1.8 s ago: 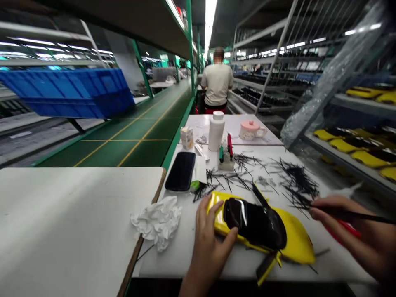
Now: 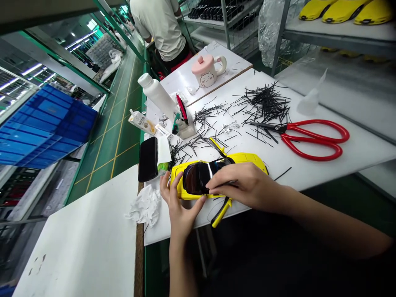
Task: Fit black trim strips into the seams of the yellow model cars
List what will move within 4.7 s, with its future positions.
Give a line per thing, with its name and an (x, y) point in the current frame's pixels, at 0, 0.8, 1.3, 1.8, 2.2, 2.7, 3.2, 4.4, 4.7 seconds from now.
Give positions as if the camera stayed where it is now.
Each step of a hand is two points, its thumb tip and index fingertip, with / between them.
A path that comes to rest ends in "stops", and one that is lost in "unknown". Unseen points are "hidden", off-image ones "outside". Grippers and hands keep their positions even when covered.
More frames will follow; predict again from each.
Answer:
black tweezers: (226, 183) (213, 172) (258, 126) (247, 161) stops
thin black trim strip: hidden hidden hidden hidden (222, 130) (220, 154) (216, 197) (210, 204) (209, 205)
left hand: (202, 193)/(183, 174) (201, 195)/(186, 182) (197, 198)/(200, 194) (198, 204)/(196, 200) (197, 216)/(195, 217) unknown
right hand: (211, 191)/(210, 194) (208, 191)/(210, 187) (240, 137)/(239, 138) (243, 137)/(247, 140) (225, 140)/(230, 137) unknown

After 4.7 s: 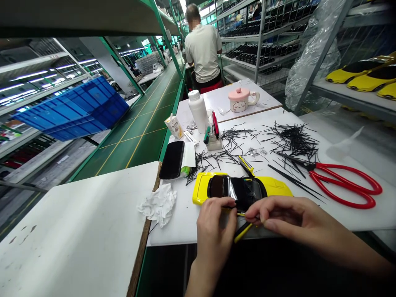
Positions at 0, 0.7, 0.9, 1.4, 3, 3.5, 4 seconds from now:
thin black trim strip: (241, 213) (253, 213) (253, 213) (254, 213) (253, 214) (249, 212) (246, 211)
left hand: (232, 210)/(234, 205) (247, 216)/(244, 223) (247, 216)/(245, 223) (249, 216)/(246, 225) (246, 214)/(241, 225) unknown
right hand: (261, 222)/(262, 227) (252, 208)/(258, 218) (252, 208)/(260, 219) (252, 208)/(262, 221) (256, 212)/(255, 216) unknown

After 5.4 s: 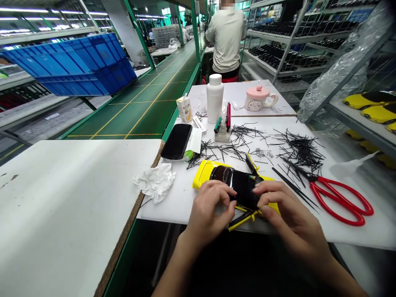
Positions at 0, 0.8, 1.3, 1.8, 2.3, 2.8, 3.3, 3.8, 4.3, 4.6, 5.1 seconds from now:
red-handled scissors: (332, 194) (332, 194) (332, 194) (332, 194) (332, 194) (332, 194) (332, 194) (332, 194) (328, 186) (324, 213) (292, 222)
left hand: (231, 199)/(227, 209) (231, 197)/(228, 205) (227, 199)/(225, 189) (233, 196)/(223, 176) (233, 196)/(223, 176) (233, 198)/(223, 179) (240, 208)/(244, 199) (238, 201)/(233, 205) (231, 195)/(224, 200) stops
right hand: (264, 206)/(259, 212) (247, 200)/(236, 195) (253, 209)/(244, 209) unknown

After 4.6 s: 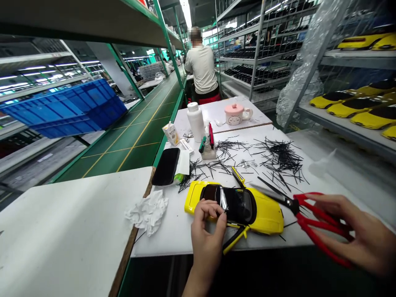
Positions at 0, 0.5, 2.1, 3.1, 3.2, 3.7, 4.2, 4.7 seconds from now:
red-handled scissors: (309, 218) (285, 233) (311, 198) stops
translucent glue bottle with nozzle: (319, 167) (319, 167) hidden (246, 230) (247, 230) (252, 230) (290, 194) (317, 168)
thin black trim strip: (233, 224) (232, 222) (223, 224) (221, 224) (221, 224) (223, 224) (221, 221) (229, 220)
left hand: (220, 212)/(215, 220) (222, 213)/(216, 221) (210, 214)/(207, 221) (211, 221)/(208, 228) (210, 221)/(208, 228) (211, 220)/(210, 227) (208, 217)/(208, 223) (214, 215)/(212, 222)
right hand: (313, 226)/(308, 201) (287, 241)/(276, 219) unknown

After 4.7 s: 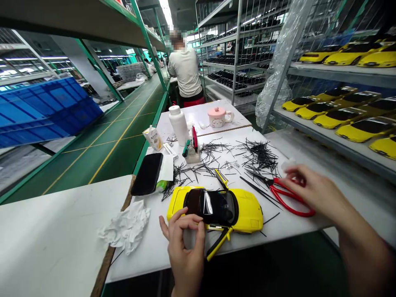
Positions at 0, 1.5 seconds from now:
black tweezers: (260, 191) (242, 205)
left hand: (198, 223)/(195, 231) (201, 225)/(200, 224)
right hand: (278, 180)/(282, 173) (233, 220)/(229, 218)

